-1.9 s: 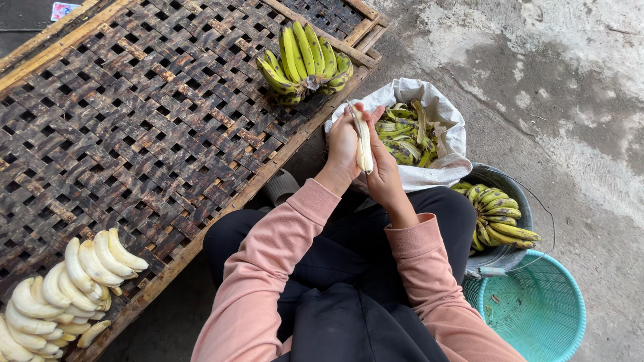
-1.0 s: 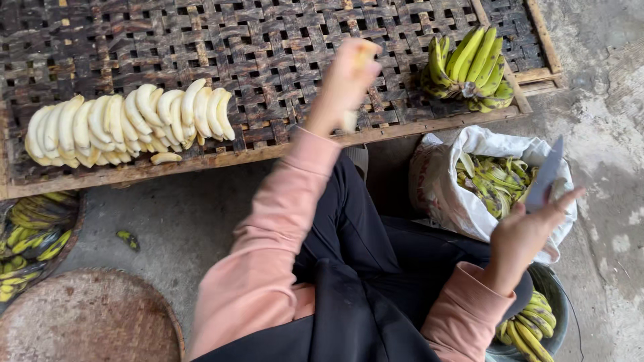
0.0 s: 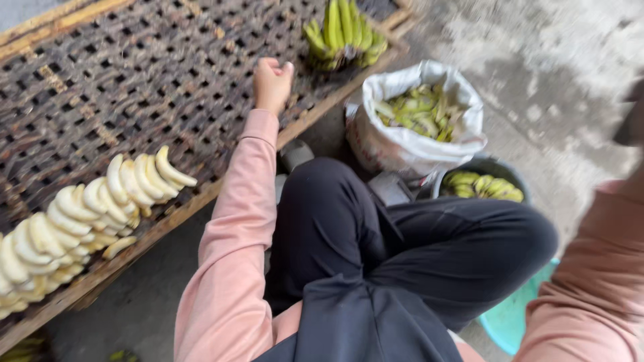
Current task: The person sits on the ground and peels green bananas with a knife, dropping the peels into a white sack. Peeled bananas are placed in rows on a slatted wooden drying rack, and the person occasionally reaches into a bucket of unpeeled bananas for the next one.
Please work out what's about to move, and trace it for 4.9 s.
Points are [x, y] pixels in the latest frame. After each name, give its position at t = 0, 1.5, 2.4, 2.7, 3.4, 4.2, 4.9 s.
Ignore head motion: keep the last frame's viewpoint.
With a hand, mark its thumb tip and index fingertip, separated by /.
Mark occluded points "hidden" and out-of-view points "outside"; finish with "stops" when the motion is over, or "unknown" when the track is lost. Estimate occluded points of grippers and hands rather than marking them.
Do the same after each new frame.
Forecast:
knife: hidden [439, 102] [449, 114] [439, 131] [427, 116] [461, 105] [461, 112]
banana: hidden [419, 93] [429, 108] [380, 67] [399, 107] [429, 117] [418, 124]
left hand: [294, 57]/[277, 56] [421, 101]/[430, 85] [418, 112]/[433, 101] [378, 72]/[372, 54] [398, 100]/[407, 97] [419, 115]/[429, 117] [417, 134]/[417, 112]
right hand: [620, 79]/outside [443, 120]/[458, 92] [462, 113]/[440, 120] [451, 121]/[432, 127] [425, 126]/[432, 115] [445, 110]/[441, 109] [446, 115]/[441, 115]

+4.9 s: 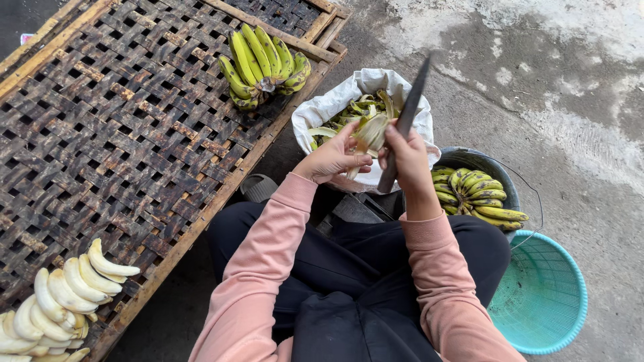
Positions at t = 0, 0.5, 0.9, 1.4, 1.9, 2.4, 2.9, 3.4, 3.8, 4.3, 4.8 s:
knife: [406, 119] [393, 130] [317, 161] [318, 160] [321, 140] [324, 124] [388, 107] [391, 113] [407, 109] [409, 112] [368, 131]
banana: [364, 141] [325, 126] [306, 129] [308, 132] [329, 146] [340, 151] [261, 131] [95, 266] [116, 249] stops
banana: hidden hidden hidden hidden hidden hidden hidden hidden hidden [230, 96] [343, 142]
left hand: [365, 153]/[364, 124] [311, 104]/[326, 95] [284, 105]/[298, 95] [287, 107]/[303, 103] [311, 116]/[323, 114] [324, 126]/[340, 119] [281, 108]/[263, 99] [99, 229]/[91, 226] [206, 94]/[191, 106] [250, 90]/[232, 87] [343, 124]/[354, 123]
right hand: [391, 126]/[386, 125] [390, 132]/[394, 108] [333, 176]/[325, 145] [333, 175]/[325, 146] [338, 163]/[333, 135] [338, 159]/[337, 127] [399, 136]/[411, 95] [401, 139]/[417, 102] [410, 134]/[433, 99] [412, 136]/[434, 100] [377, 151]/[393, 110]

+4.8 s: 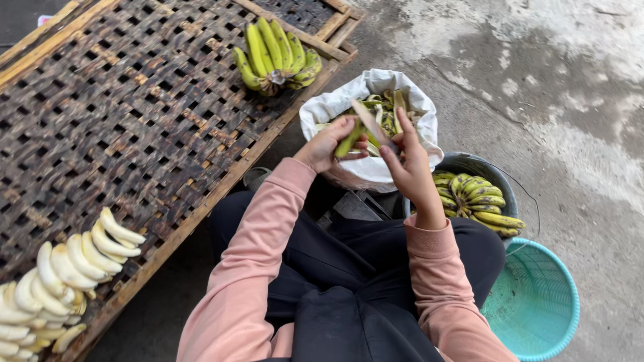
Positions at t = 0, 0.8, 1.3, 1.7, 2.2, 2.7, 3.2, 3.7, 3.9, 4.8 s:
knife: [374, 129] [374, 130] [385, 113] [403, 129] [407, 122] [406, 120] [395, 147] [427, 125] [456, 128] [319, 159]
banana: [349, 139] [367, 127] [369, 133] [362, 117] [340, 113] [381, 129] [371, 137] [357, 165] [352, 163] [312, 121]
left hand: [349, 121]/[361, 122] [366, 139]/[375, 119] [375, 136]/[380, 117] [369, 131]/[365, 109] [326, 102]/[341, 90] [376, 140]/[380, 122] [364, 129]/[380, 137] [373, 151]/[381, 132] [370, 139]/[374, 132] [287, 96]/[302, 84]
right hand: [382, 149]/[400, 109] [380, 150]/[393, 121] [388, 134]/[397, 125] [417, 121]/[398, 127] [405, 125]/[425, 112] [389, 131]/[388, 126] [381, 138]/[381, 133] [410, 127]/[406, 123] [436, 122]/[434, 119] [336, 177]/[329, 144]

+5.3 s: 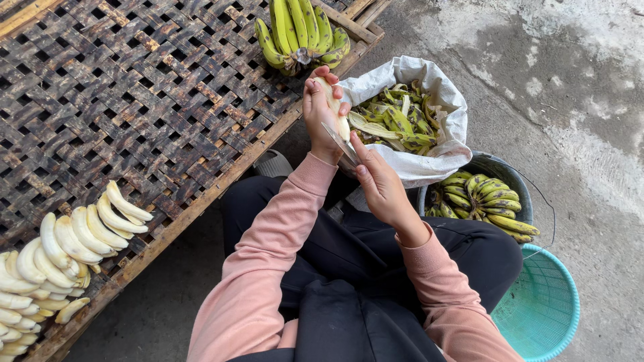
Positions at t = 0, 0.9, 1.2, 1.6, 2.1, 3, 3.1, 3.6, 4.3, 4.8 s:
knife: [344, 148] [352, 122] [357, 108] [433, 100] [441, 103] [450, 107] [451, 108] [443, 109] [403, 124] [407, 120]
banana: [334, 108] [362, 137] [368, 142] [347, 117] [101, 217] [124, 203] stops
banana: hidden hidden hidden hidden hidden hidden hidden [286, 26] [387, 113] [391, 112]
left hand: [309, 79]/[325, 71] [349, 105]/[360, 104] [354, 108]/[377, 102] [357, 88]/[356, 78] [95, 182]/[78, 179] [206, 60]/[197, 64] [263, 40]/[266, 64] [282, 36]/[272, 16] [385, 115]/[397, 79] [395, 121]/[407, 103]
right hand: [360, 168]/[355, 134] [372, 152]/[368, 119] [376, 144]/[377, 114] [435, 126]/[457, 95] [446, 134]/[473, 98] [450, 133]/[484, 100] [450, 131]/[484, 99] [441, 133]/[475, 99] [408, 145]/[432, 107] [408, 138]/[426, 112]

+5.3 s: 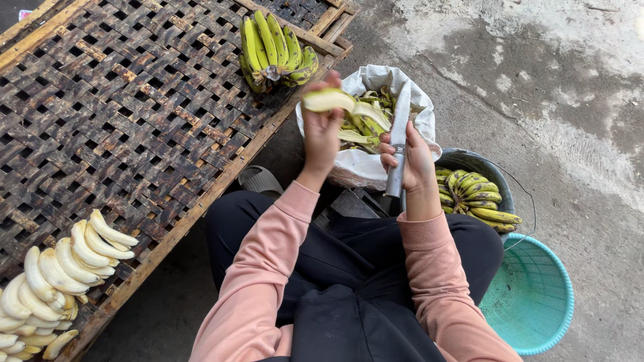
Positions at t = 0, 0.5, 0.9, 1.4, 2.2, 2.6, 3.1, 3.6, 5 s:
knife: [399, 136] [380, 127] [425, 129] [410, 119] [464, 124] [395, 141] [314, 162] [317, 147] [402, 111]
banana: [329, 101] [347, 122] [370, 136] [375, 136] [357, 156] [309, 127] [301, 126] [311, 135] [110, 231]
left hand: [343, 107]/[329, 85] [342, 118]/[344, 107] [368, 140]/[380, 128] [364, 130]/[374, 129] [361, 139]/[367, 134] [285, 102]/[296, 86] [276, 104]/[296, 92] [287, 110]/[306, 107] [127, 158]/[117, 156]
right hand: [412, 122]/[392, 123] [360, 146]/[376, 125] [418, 120]/[420, 119] [393, 129]/[388, 122] [443, 116]/[437, 115] [357, 157]/[354, 127] [333, 177]/[322, 147] [336, 169]/[327, 141] [408, 136]/[425, 99]

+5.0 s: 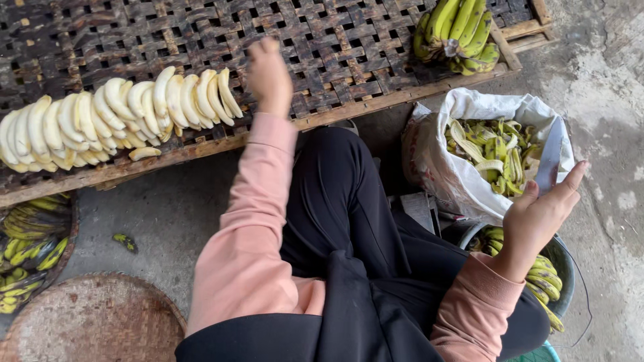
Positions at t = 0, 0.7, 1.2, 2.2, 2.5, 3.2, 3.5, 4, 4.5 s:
knife: [548, 164] [558, 170] [565, 177] [521, 167] [511, 166] [509, 189] [518, 198] [521, 186] [554, 179]
banana: hidden hidden [496, 44] [501, 152] [520, 153] [475, 93] [457, 102] [494, 152] [493, 160]
left hand: [274, 47]/[268, 40] [445, 43]/[460, 30] [497, 50]/[506, 27] [498, 166]/[513, 143] [504, 154]/[530, 141] [466, 99]/[478, 79] [438, 77]/[450, 83] [484, 134]/[505, 130] [482, 149]/[495, 155]
right hand: [533, 190]/[587, 168] [540, 191]/[600, 175] [544, 196]/[603, 183] [512, 186]/[550, 161] [502, 183]/[533, 167] [530, 183]/[509, 179] [549, 196]/[525, 188] [508, 174]/[511, 176] [516, 180]/[551, 170]

